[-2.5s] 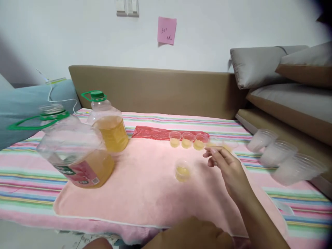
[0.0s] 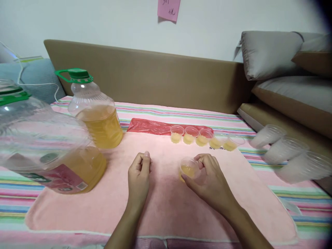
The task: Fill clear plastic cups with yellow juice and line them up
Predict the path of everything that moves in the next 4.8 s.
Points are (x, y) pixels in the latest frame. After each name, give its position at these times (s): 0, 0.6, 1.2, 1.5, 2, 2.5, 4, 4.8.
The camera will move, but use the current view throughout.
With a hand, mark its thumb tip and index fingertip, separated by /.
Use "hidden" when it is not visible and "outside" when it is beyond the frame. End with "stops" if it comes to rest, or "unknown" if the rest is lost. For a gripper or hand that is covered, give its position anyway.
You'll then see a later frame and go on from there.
clear plastic cup of juice: (188, 170) (175, 151) (159, 136) (160, 136) (159, 136) (158, 136) (161, 131) (161, 131)
left hand: (149, 153)/(149, 168) (137, 150)/(140, 166) (126, 151)/(131, 167) (126, 150)/(131, 166) (127, 150)/(131, 166) (127, 151)/(132, 167) (219, 187)/(218, 188) (217, 182)/(220, 200)
right hand: (185, 171)/(198, 167) (170, 151)/(184, 143) (155, 134)/(164, 128) (156, 134)/(165, 128) (155, 135)/(164, 128) (153, 135)/(163, 129) (275, 186)/(272, 198) (293, 168)/outside

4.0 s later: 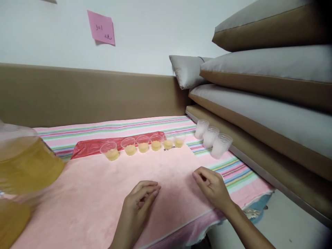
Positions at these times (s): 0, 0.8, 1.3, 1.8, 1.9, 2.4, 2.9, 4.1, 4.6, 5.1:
stack of clear plastic cups: (222, 145) (222, 145) (222, 145) (223, 145) (224, 146) (177, 155) (149, 173) (146, 179) (144, 181) (144, 182)
left hand: (157, 191)/(160, 191) (149, 188)/(158, 203) (149, 188)/(158, 202) (149, 189)/(158, 203) (149, 189)/(158, 202) (154, 191)/(142, 177) (137, 187)/(117, 171) (141, 188)/(122, 171) stops
right hand: (195, 172)/(197, 182) (214, 152)/(234, 147) (213, 150)/(235, 147) (215, 151)/(234, 147) (216, 151)/(235, 147) (171, 168)/(187, 152) (142, 193)/(155, 168) (136, 187)/(148, 152) (138, 185)/(141, 157) (136, 179)/(145, 152)

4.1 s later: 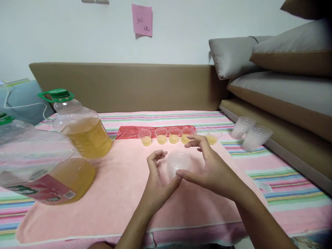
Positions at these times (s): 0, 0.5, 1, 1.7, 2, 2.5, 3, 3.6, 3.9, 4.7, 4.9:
stack of clear plastic cups: (178, 165) (176, 167) (177, 167) (177, 168) (176, 165) (139, 152) (145, 152) (188, 151) (258, 135) (280, 154) (278, 154)
empty clear plastic cup: hidden hidden (182, 156) (206, 156) (197, 163) (176, 170) (174, 172) stops
left hand: (179, 172)/(162, 154) (178, 173)/(162, 154) (180, 173)/(162, 154) (182, 185)/(162, 155) (178, 179)/(161, 155) (148, 166)/(123, 153) (153, 168)/(128, 151) (176, 175)/(158, 141) (174, 182)/(180, 187) (233, 244)/(232, 248) (230, 242)/(230, 248)
right hand: (178, 169)/(188, 139) (178, 169)/(182, 143) (179, 162)/(188, 139) (204, 157)/(217, 134) (196, 163)/(205, 141) (174, 174)/(180, 151) (168, 180)/(181, 147) (194, 167)/(204, 139) (249, 147)/(279, 134) (266, 159)/(301, 156) (261, 159)/(298, 156)

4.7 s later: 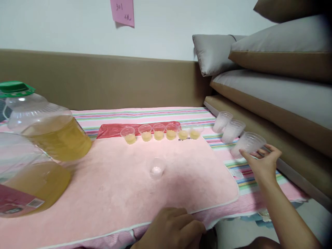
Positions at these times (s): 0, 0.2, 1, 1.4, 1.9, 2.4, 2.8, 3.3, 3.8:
open juice jug with pink label: (26, 178) (26, 178) (26, 178) (26, 178) (26, 178) (26, 178) (26, 178) outside outside
left hand: (203, 231)/(203, 235) (201, 230)/(202, 235) (209, 239)/(204, 237) (197, 242)/(187, 239) (160, 238)/(160, 237) outside outside outside outside
right hand: (238, 151)/(265, 147) (234, 151)/(263, 147) (269, 152)/(285, 153) (196, 166)/(199, 180) (174, 193)/(169, 207) outside outside outside outside

